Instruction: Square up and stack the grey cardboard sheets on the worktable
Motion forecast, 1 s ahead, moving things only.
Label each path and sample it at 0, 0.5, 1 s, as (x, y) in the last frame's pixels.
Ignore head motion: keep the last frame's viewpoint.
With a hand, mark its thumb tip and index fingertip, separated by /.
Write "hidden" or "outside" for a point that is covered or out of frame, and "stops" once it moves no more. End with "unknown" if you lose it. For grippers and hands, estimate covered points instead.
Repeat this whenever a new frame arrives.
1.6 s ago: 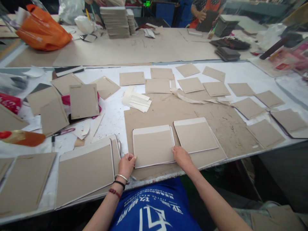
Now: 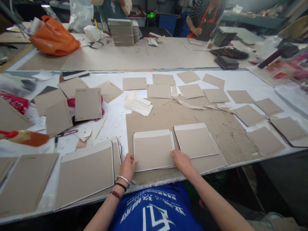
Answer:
left hand: (134, 160)/(135, 158) (138, 162)/(152, 155) (141, 163)/(153, 156)
right hand: (173, 154)/(174, 156) (174, 150)/(174, 152) (155, 152)/(155, 140)

